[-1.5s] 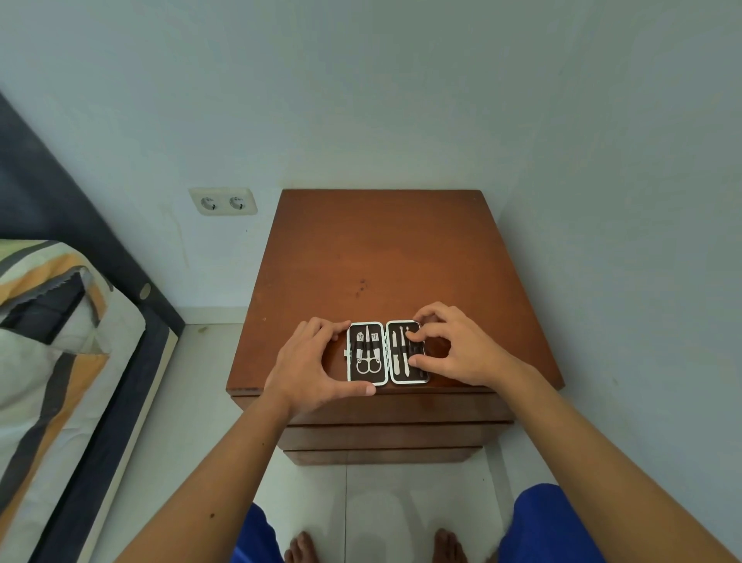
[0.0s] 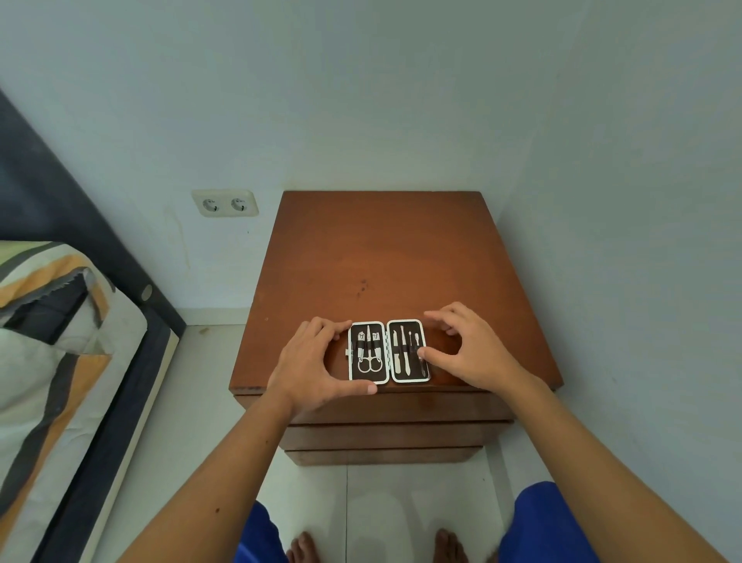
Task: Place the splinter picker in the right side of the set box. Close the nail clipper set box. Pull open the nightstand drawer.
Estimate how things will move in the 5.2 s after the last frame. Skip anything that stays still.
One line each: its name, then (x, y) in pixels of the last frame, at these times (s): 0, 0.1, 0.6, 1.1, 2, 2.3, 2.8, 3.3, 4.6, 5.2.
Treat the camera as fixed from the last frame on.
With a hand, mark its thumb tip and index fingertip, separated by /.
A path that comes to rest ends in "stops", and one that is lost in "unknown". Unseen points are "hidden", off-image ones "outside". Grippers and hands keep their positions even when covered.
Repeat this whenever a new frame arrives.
wooden nightstand drawer: (392, 409) (392, 409) (392, 409) (392, 409) (392, 409) (392, 409) (392, 409) (392, 409) (396, 414) (398, 473)
left hand: (377, 386)/(352, 320) (377, 386)/(352, 320) (361, 396)/(351, 325) (372, 395)/(348, 334) (365, 376)/(350, 340) (362, 366)/(352, 329) (360, 363)/(354, 331) (359, 363)/(351, 331) (260, 425)/(233, 396) (241, 507)/(211, 471)
right hand: (420, 350)/(422, 316) (425, 352)/(427, 327) (425, 355)/(419, 338) (380, 356)/(381, 329) (405, 359)/(404, 319) (403, 360)/(396, 322) (403, 364)/(399, 326) (407, 365)/(406, 323) (534, 417)/(558, 391) (564, 505)/(589, 465)

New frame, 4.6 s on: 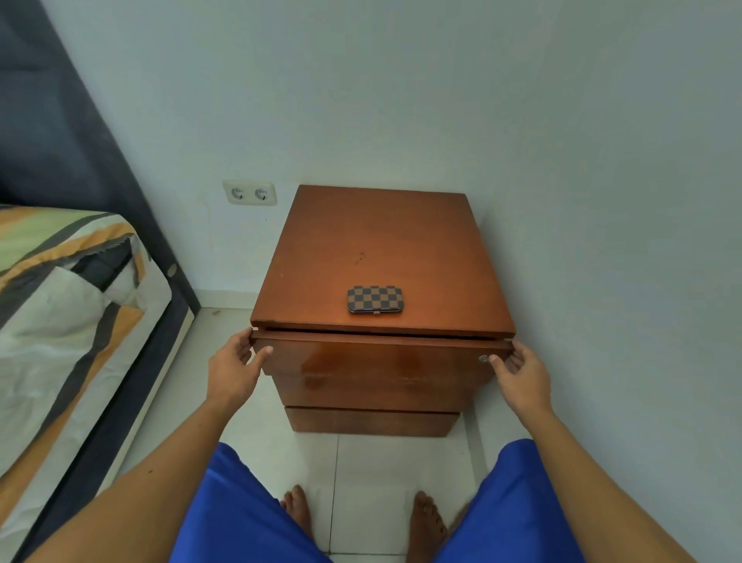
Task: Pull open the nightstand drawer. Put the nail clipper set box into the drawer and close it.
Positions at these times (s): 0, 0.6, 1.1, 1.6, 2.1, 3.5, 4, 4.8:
checkered nail clipper set box: (376, 300) (376, 300) (376, 300) (376, 300) (375, 301) (368, 388) (369, 385) (366, 357)
wooden nightstand drawer: (381, 359) (380, 402) (381, 420) (379, 417) (379, 417) (379, 417) (379, 417) (378, 383)
left hand: (272, 349)/(252, 330) (256, 400)/(233, 378) (253, 423)/(223, 395) (299, 332)/(280, 304) (330, 288)/(313, 265) stops
right hand: (490, 358)/(512, 343) (506, 415)/(529, 392) (513, 439)/(540, 412) (433, 345)/(451, 312) (373, 317)/(384, 278) (375, 412)/(372, 374) (370, 396)/(370, 367) (366, 382)/(391, 302)

